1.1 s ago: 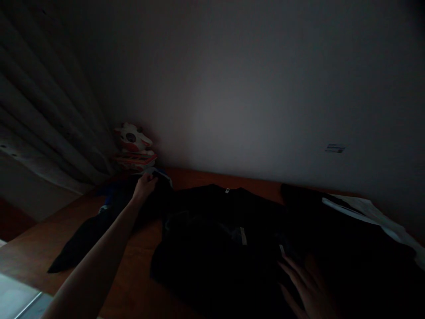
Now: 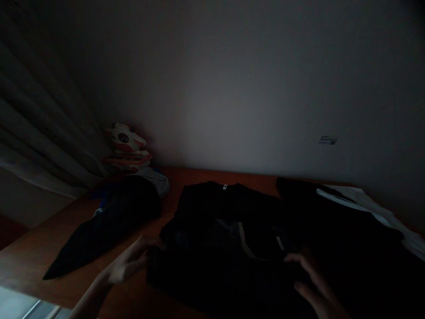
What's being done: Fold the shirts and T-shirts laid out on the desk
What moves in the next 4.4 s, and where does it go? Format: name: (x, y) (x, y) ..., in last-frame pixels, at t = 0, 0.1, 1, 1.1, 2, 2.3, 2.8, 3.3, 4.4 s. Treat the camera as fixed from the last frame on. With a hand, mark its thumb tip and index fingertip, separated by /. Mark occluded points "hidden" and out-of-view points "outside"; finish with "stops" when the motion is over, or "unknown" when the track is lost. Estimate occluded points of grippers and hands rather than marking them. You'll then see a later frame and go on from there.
black T-shirt with gray graphic: (226, 248) (225, 247) (222, 243) (222, 244) (224, 244) (224, 244) (225, 242) hidden (221, 241)
left hand: (158, 255)/(164, 251) (164, 257)/(169, 254) (189, 188)/(188, 185) (194, 195)/(194, 192) (212, 213)/(211, 201) (212, 211)/(209, 199) (211, 210)/(209, 199) (205, 207)/(202, 198) (225, 210)/(225, 205)
right hand: (293, 279)/(286, 262) (288, 280)/(277, 260) (232, 225)/(230, 228) (232, 225)/(230, 228) (233, 223)/(231, 221) (259, 212)/(263, 204) (297, 212)/(305, 214) unknown

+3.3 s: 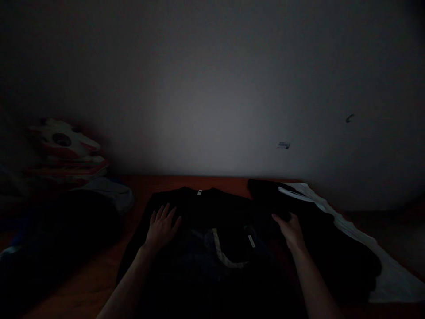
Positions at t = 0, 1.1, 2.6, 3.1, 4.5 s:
black T-shirt with gray graphic: hidden (197, 253) (192, 244) stops
left hand: (178, 219)/(176, 209) (200, 219)/(201, 213) (218, 223)/(219, 217) (218, 224)/(218, 212) (173, 235)/(175, 225)

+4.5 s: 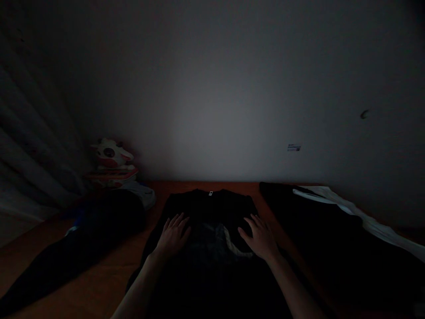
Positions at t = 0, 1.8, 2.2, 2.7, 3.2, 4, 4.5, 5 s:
black T-shirt with gray graphic: (211, 251) (212, 255) (214, 255) (213, 264) (213, 269) (212, 240) (212, 245) (210, 283)
left hand: (188, 228)/(189, 220) (133, 263)/(131, 256) (150, 243)/(150, 240) (134, 272)/(140, 256) (123, 277)/(130, 268) (137, 280)/(129, 279) (121, 270)/(118, 276) (104, 290)/(110, 286)
right hand: (242, 229)/(245, 220) (296, 266)/(291, 261) (281, 251)/(280, 257) (297, 276)/(289, 272) (317, 287)/(304, 271) (292, 271)/(297, 266) (306, 268)/(307, 277) (324, 288)/(322, 294)

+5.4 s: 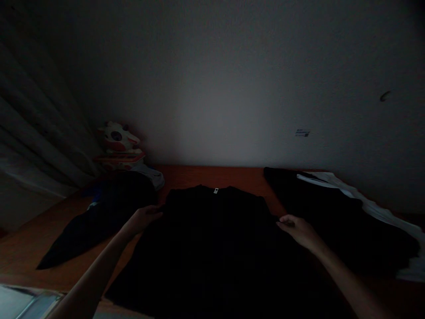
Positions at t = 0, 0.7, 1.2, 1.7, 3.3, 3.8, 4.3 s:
black T-shirt with gray graphic: (218, 248) (216, 245) (218, 225) (220, 230) (219, 238) (235, 236) (275, 219)
left hand: (165, 213)/(161, 213) (149, 222)/(150, 221) (168, 177)/(166, 174) (179, 203)/(178, 197) unknown
right hand: (276, 221)/(279, 223) (297, 232)/(298, 229) (268, 185)/(274, 181) (258, 205)/(264, 197) (263, 212)/(265, 205) (265, 227)/(268, 216) (308, 225)/(303, 223)

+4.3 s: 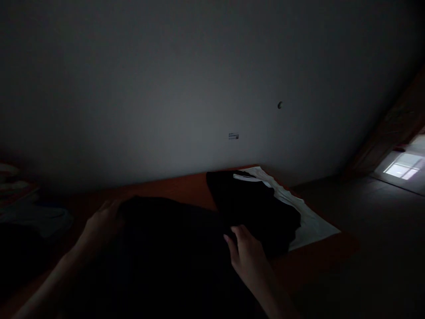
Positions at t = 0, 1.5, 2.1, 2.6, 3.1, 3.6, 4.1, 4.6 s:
black T-shirt with gray graphic: (173, 261) (206, 229) stops
black T-shirt with pink and white print: (20, 257) (20, 257) outside outside (169, 234) (165, 236) (166, 223) (152, 222)
left hand: (113, 217)/(121, 207) (128, 240)/(132, 231) outside outside (137, 264)/(142, 238) (128, 284)/(138, 240) (112, 252)/(124, 240) (73, 237)/(88, 227)

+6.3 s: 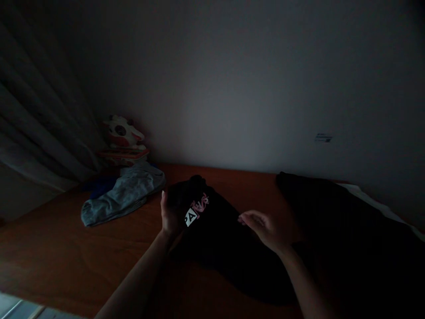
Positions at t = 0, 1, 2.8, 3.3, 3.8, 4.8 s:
black T-shirt with pink and white print: (222, 239) (242, 246) (242, 237) (241, 234) (244, 250) (238, 230)
left hand: (170, 192)/(190, 189) (218, 233)/(218, 215) (211, 221)/(203, 208) (197, 209)/(195, 205) unknown
right hand: (243, 219)/(241, 221) (255, 211)/(252, 205) (277, 207)/(265, 199) unknown

